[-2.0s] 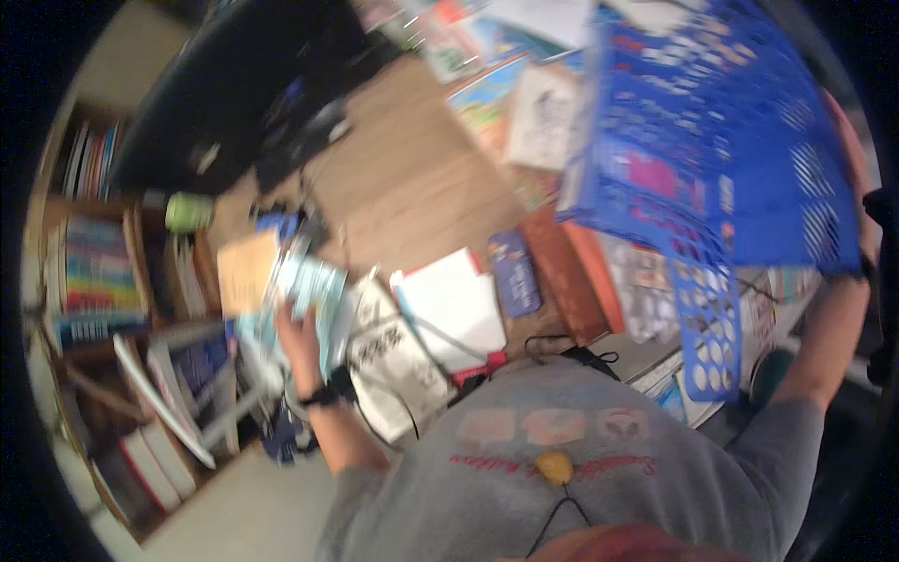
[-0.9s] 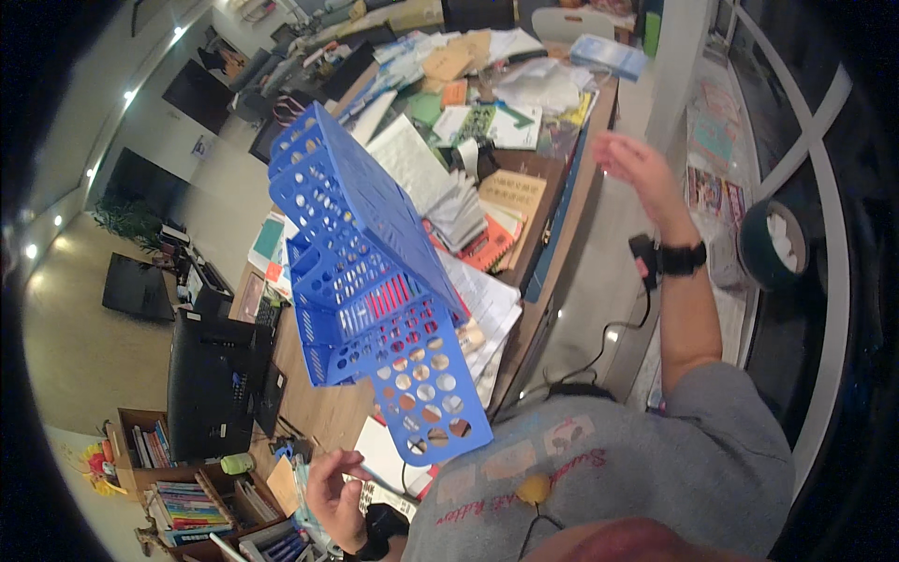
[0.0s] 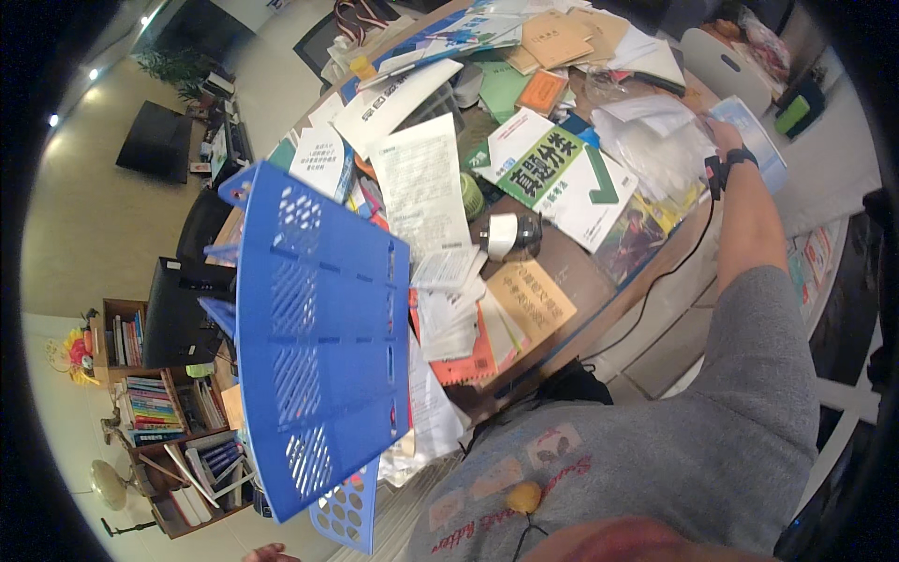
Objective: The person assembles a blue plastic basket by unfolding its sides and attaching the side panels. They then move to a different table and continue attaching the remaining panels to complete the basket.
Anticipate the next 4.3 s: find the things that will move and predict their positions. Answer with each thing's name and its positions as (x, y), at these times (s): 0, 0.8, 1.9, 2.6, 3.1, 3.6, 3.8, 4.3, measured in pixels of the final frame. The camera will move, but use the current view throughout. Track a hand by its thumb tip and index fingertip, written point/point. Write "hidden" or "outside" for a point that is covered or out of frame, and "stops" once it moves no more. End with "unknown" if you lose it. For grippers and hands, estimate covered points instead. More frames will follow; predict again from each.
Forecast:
blue plastic file basket: (320, 337) (301, 339) (304, 354) (302, 372) (329, 331) (299, 300) stops
brown cleaning cloth: hidden hidden hidden hidden hidden (397, 521) outside (230, 526)
left hand: outside/(247, 545) (279, 519)/(267, 504) (351, 491)/(318, 478) (352, 515)/(343, 510) (389, 503)/(360, 486) (329, 558)/(292, 529) outside/(280, 543) (252, 543)/(238, 536)
right hand: (704, 117)/(708, 124) (685, 106)/(687, 111) (692, 91)/(691, 92) (686, 101)/(685, 103) unknown

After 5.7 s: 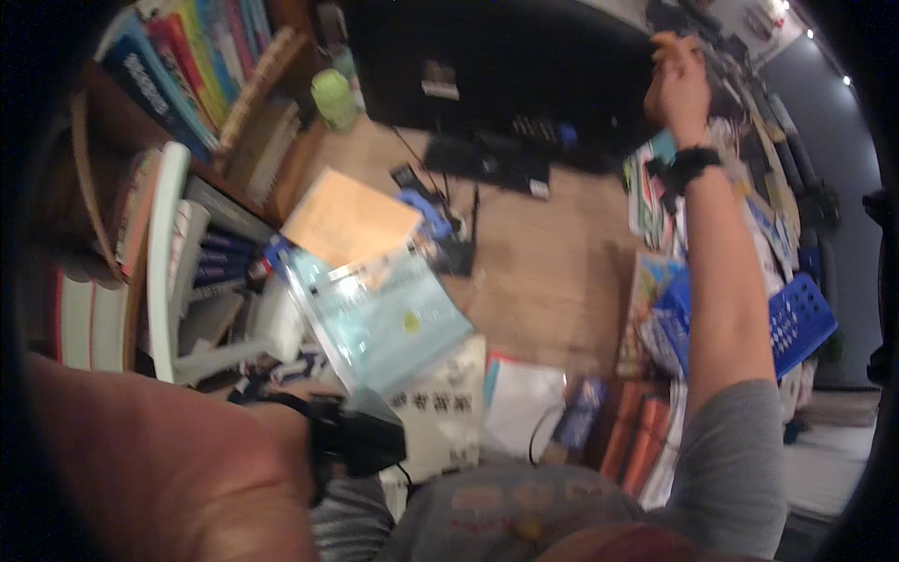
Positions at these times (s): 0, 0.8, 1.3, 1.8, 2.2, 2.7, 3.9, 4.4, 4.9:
brown cleaning cloth: (663, 70) (597, 127) (593, 251) (570, 185) (548, 241) (520, 168) (457, 165) (535, 178) (516, 170)
right hand: (666, 61)/(665, 43) (595, 139)/(597, 113) (587, 231)/(608, 221) (569, 195)/(568, 183) (553, 260)/(546, 240) (505, 169)/(510, 168) (450, 179)/(435, 172) (544, 188)/(535, 172) (530, 167)/(527, 150)

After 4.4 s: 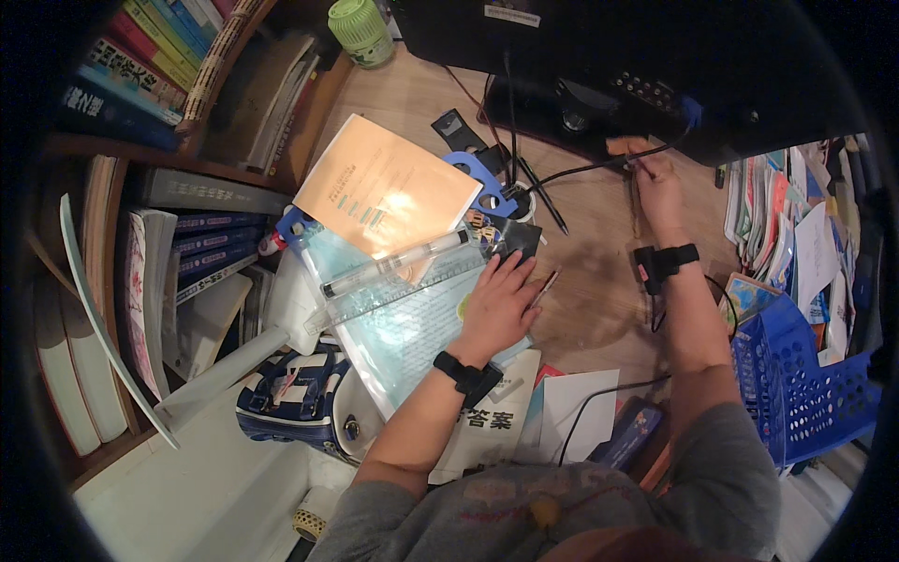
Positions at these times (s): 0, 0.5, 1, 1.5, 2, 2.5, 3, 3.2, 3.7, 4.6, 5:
brown cleaning cloth: (628, 149) (608, 136) (663, 154) (600, 303) (585, 194) (548, 156) (555, 249) (564, 312) (646, 191) (689, 228) (641, 356)
red and white pencil: (542, 289) (542, 289) (542, 289) (556, 274) hidden hidden hidden hidden hidden hidden hidden
black pen: (544, 195) (544, 195) (544, 195) (544, 195) (583, 260) (578, 301) (573, 336) (572, 365) (591, 371) (554, 362) (553, 384)
left hand: (540, 309)/(546, 280) (540, 310)/(546, 282) (537, 310)/(546, 281) (546, 278)/(559, 248) (567, 250)/(577, 243) (553, 286)/(558, 273) (552, 329)/(556, 316) (556, 360)/(565, 349) (570, 370)/(583, 356) (552, 360)/(556, 344) (553, 378)/(559, 360)
right hand: (638, 164)/(630, 141) (625, 135)/(623, 112) (671, 162)/(673, 157) (618, 303)/(618, 281) (593, 213)/(584, 195) (543, 184)/(539, 174) (557, 276)/(537, 257) (560, 330)/(547, 325) (637, 206)/(642, 183) (681, 249)/(680, 230) (629, 380)/(623, 352)

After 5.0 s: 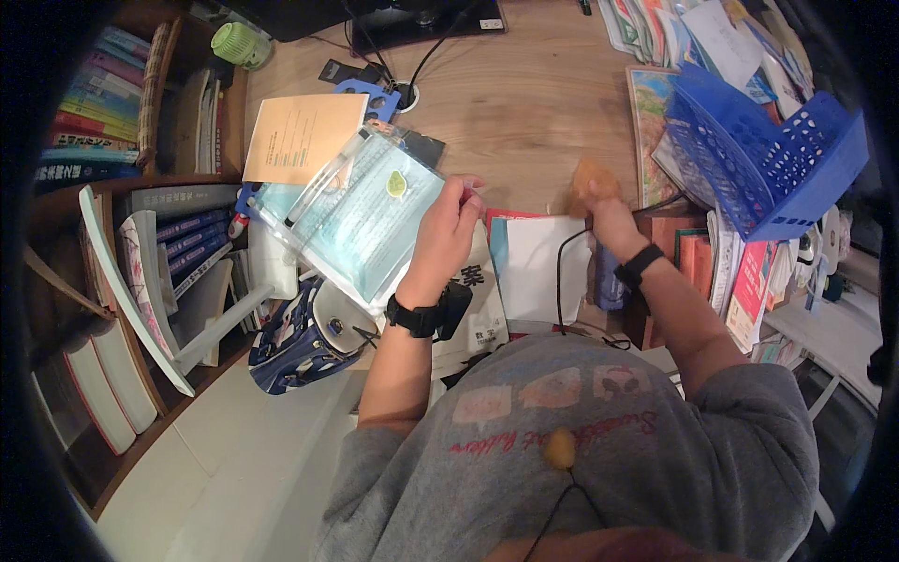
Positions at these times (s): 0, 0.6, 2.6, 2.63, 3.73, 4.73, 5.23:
blue plastic file basket: (761, 155) (761, 155) (761, 155) (761, 155) (778, 175) (650, 148) (640, 123)
brown cleaning cloth: (593, 184) (542, 98) (560, 159) (560, 159) (560, 159) (403, 254) (410, 213)
black pen: (466, 194) (449, 220) (270, 214) (269, 213) hidden hidden hidden
left hand: (477, 199)/(477, 185) (462, 206)/(462, 201) (307, 236)/(275, 218) (308, 234)/(276, 214) (541, 228)/(541, 174) (382, 260)/(374, 238) (386, 224)/(382, 208)
right hand: (597, 214)/(578, 190) (546, 120)/(530, 107) (656, 226)/(655, 182) (708, 221)/(729, 184) (862, 307)/(872, 299) (812, 195)/(818, 166) (796, 143)/(801, 117)

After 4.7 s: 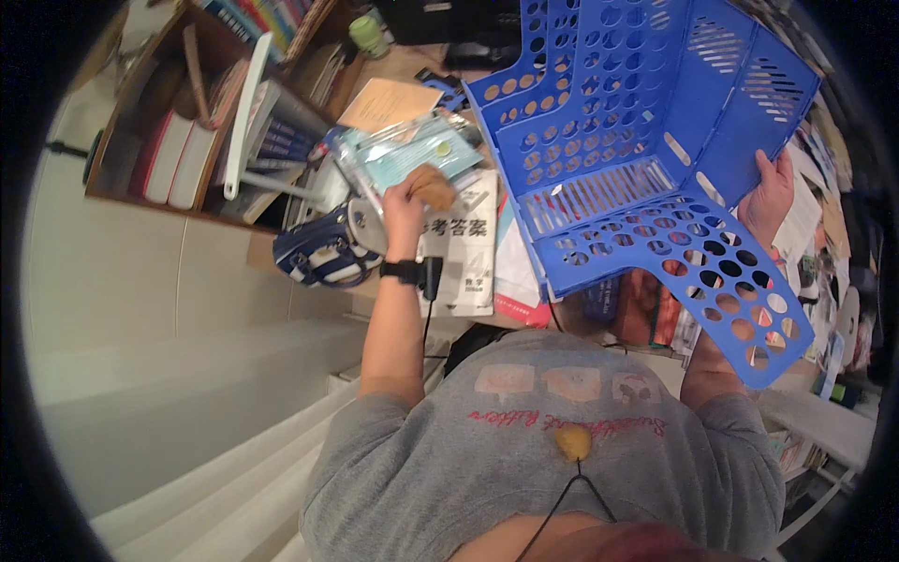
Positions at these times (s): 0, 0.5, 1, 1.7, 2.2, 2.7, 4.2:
blue plastic file basket: (639, 155) (634, 141) (638, 124) (589, 138) (703, 121) (746, 129) (587, 139)
brown cleaning cloth: (431, 187) (447, 163) (443, 142) (480, 197) (483, 200) (478, 185) (478, 185)
left hand: (415, 194)/(415, 178) (427, 175)/(429, 166) (422, 157)/(423, 147) (461, 205)/(463, 194) (465, 205)/(462, 195) (628, 84)/(596, 29) (590, 173)/(558, 103)
right hand: (764, 151)/(770, 132) (747, 118)/(754, 104) (736, 113)/(742, 99) (554, 81)/(513, 72) (822, 109)/(817, 90) (795, 215)/(790, 202) (806, 132)/(807, 99)

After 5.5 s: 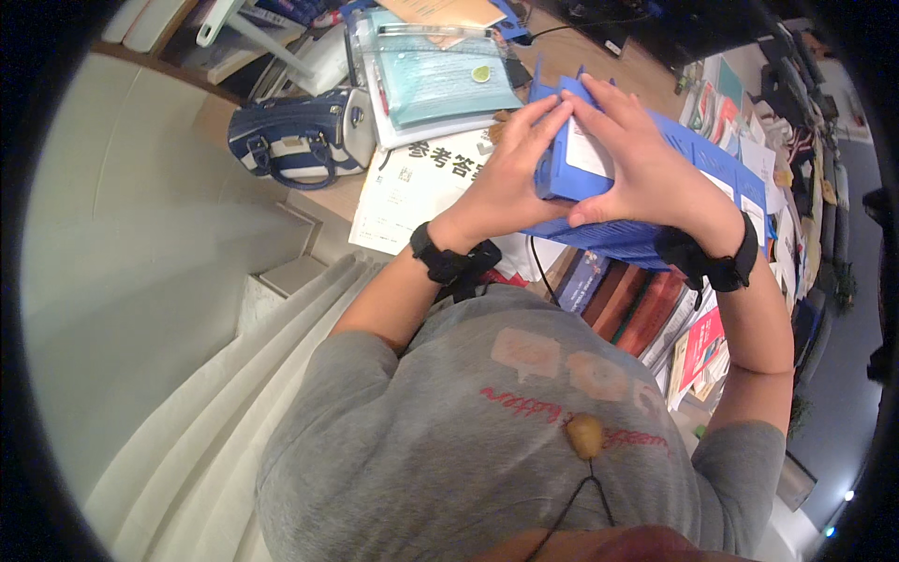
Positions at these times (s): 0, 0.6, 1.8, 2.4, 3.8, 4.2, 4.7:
blue plastic file basket: (646, 190) (653, 188) (657, 193) (669, 203) (652, 199) (662, 216) (661, 216)
left hand: (569, 203)/(573, 106) (549, 217)/(592, 134) (662, 235)/(695, 189) (677, 236)/(716, 217) (653, 242)/(700, 228) (654, 212)/(689, 185) (656, 202)/(684, 180)
right hand: (581, 222)/(575, 95) (687, 263)/(721, 189) (704, 244)/(733, 208) (704, 246)/(759, 226) (705, 251)/(690, 231) (671, 220)/(660, 192) (668, 207)/(654, 184)

